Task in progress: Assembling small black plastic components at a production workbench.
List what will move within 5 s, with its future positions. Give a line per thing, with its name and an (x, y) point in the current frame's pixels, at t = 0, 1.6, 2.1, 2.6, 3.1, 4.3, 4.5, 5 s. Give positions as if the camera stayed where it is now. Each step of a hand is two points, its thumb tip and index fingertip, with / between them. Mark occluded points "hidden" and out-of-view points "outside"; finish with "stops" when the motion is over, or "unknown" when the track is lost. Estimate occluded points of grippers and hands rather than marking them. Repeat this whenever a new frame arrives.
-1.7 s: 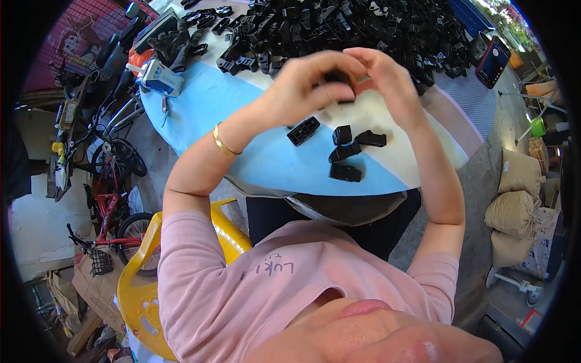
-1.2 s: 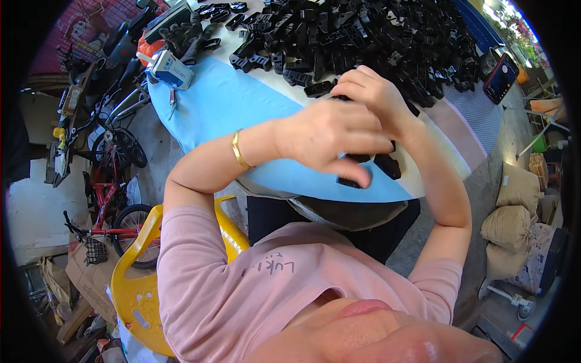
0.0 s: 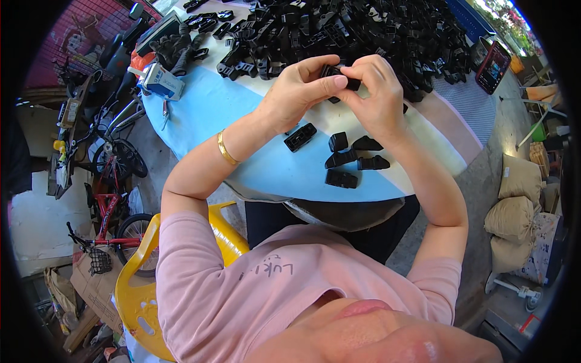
black plastic buckle: (342, 78) (325, 128) stops
black plastic buckle: hidden (334, 74) (338, 74) (338, 93) (346, 119) stops
black plastic buckle: hidden hidden hidden hidden (337, 81) (337, 85) (334, 83) (353, 136)
left hand: (340, 78)/(341, 62) (323, 67)/(336, 71) (320, 54)/(335, 69) (341, 102)/(352, 86) (286, 38)/(279, 28) (329, 66)/(341, 70) (340, 96)/(340, 76) (355, 140)/(368, 123)
right hand: (336, 87)/(349, 70) (345, 81)/(348, 71) (346, 82)/(347, 57) (359, 70)/(358, 50) (340, 91)/(343, 73) (356, 85)/(347, 74) (351, 84)/(345, 71) (339, 86)/(332, 76)

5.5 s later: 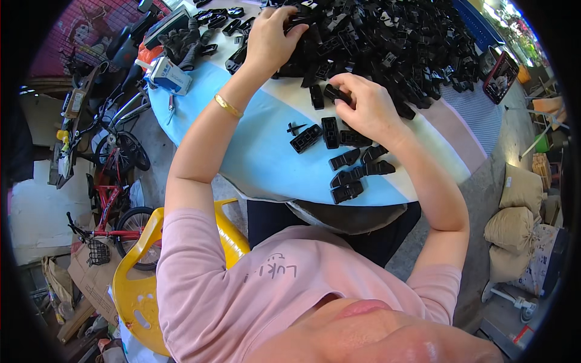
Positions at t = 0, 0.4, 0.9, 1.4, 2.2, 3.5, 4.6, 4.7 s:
black plastic buckle: (337, 94) (358, 65) (377, 59) (380, 58) (359, 65) (363, 149) stops
black plastic clip piece: (298, 20) (295, 21) (322, 50) (341, 55) (344, 59) hidden hidden hidden
left hand: (303, 24)/(295, 16) (301, 21)/(300, 10) (328, 58)/(328, 37) (342, 62)/(345, 42) (345, 73)/(349, 53) (324, 21)/(314, 15) (355, 81)/(363, 63) (355, 88)/(368, 69)
right hand: (339, 100)/(335, 82) (357, 77)/(356, 57) (370, 67)/(367, 51) (374, 65)/(370, 49) (362, 75)/(371, 62) (355, 86)/(361, 73) (381, 64)/(376, 59) (378, 65)/(374, 60)

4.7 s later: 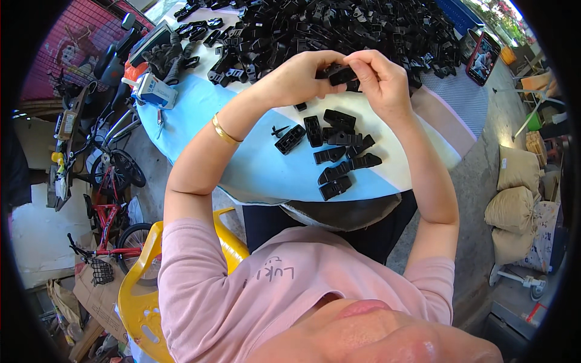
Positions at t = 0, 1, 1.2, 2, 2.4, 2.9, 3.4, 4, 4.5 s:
black plastic buckle: (340, 74) (335, 79) (333, 71) (345, 166) (337, 171) stops
black plastic buckle: hidden hidden hidden (352, 86) (351, 85) (343, 59) (351, 56) (331, 81) (331, 74)
black plastic clip piece: hidden hidden hidden hidden hidden (270, 50) (329, 60) (324, 80) hidden
left hand: (334, 85)/(345, 65) (342, 48)/(354, 77) (357, 75)/(361, 73) (349, 155)/(374, 140) (252, 75)/(257, 61) (255, 55)/(263, 43) (323, 60)/(336, 51) (326, 66)/(332, 69) (318, 48)/(337, 76)
right hand: (353, 60)/(349, 56) (349, 69)/(352, 67) (344, 71)/(348, 67) (353, 64)/(356, 61) (355, 87)/(346, 74) (353, 60)/(349, 50) (364, 50)/(357, 47) (345, 76)/(341, 71) (342, 77)/(346, 70)

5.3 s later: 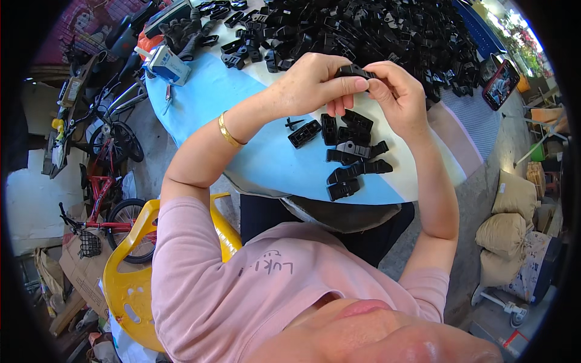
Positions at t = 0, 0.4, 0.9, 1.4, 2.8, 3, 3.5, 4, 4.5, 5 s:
black plastic buckle: (355, 73) (367, 146) (363, 141) (363, 141) (363, 141) (363, 141) (363, 141) (363, 141) hidden hidden
black plastic buckle: hidden hidden (361, 83) (352, 65) (372, 142) (375, 146) stops
black plastic buckle: hidden hidden hidden hidden (396, 100) (395, 105) (375, 104) (372, 99) (365, 67) (363, 66)
black plastic clip piece: hidden hidden hidden hidden hidden hidden hidden (236, 52) (352, 63) (350, 60)
left hand: (364, 87)/(351, 92) (358, 161)/(380, 139) (259, 56)/(241, 48) (343, 78)/(342, 56) (362, 153)/(374, 120) (302, 58)/(289, 49) (264, 54)/(261, 41) (227, 65)/(244, 41) (343, 51)/(353, 42) (351, 70)/(359, 48)
right hand: (367, 81)/(364, 65) (361, 77)/(360, 66) (356, 84)/(360, 72) (358, 78)/(363, 55) (401, 111)/(405, 97) (396, 110)/(399, 97) (373, 108)/(370, 93) (369, 106)/(366, 90) (373, 73)/(371, 53) (368, 76)/(371, 56)

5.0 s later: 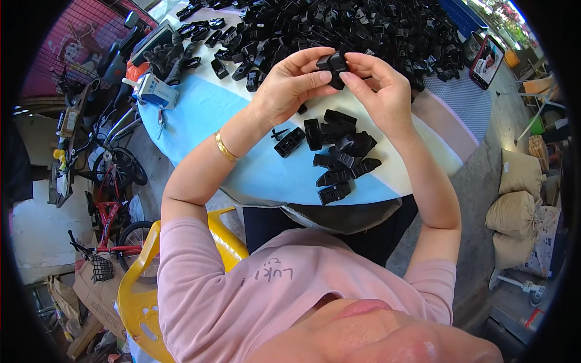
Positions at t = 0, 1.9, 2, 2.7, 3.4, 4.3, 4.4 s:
black plastic buckle: (335, 68) (334, 134) stops
black plastic buckle: hidden (359, 68) (361, 71) (333, 78) (324, 80) (323, 109) (323, 109)
left hand: (327, 74)/(333, 50) (271, 55)/(270, 39) (283, 65)/(285, 46) (330, 91)/(337, 69) (332, 82)/(333, 66) (275, 56)/(272, 48) (250, 49)/(245, 43)
right hand: (344, 76)/(345, 56) (351, 77)/(363, 69) (349, 78)/(361, 69) (334, 90)/(348, 80) (332, 94)/(332, 70) (382, 80)/(380, 66) (381, 79)/(378, 65)

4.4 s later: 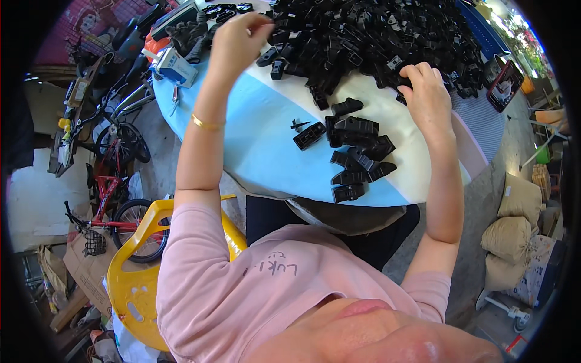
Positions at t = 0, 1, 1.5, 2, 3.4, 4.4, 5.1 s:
black plastic buckle: (403, 89) (362, 75) (360, 70) (349, 78) (317, 149) stops
left hand: (281, 37)/(275, 31) (357, 90)/(358, 72) (355, 84)/(360, 64) (352, 75)/(359, 58) (266, 27)/(263, 18) (356, 60)/(373, 66) (369, 59)/(377, 59)
right hand: (405, 87)/(404, 73) (370, 85)/(370, 64) (365, 84)/(371, 65) (390, 72)/(393, 59) (373, 88)/(373, 66) (380, 83)/(381, 61) (379, 79)/(389, 62)

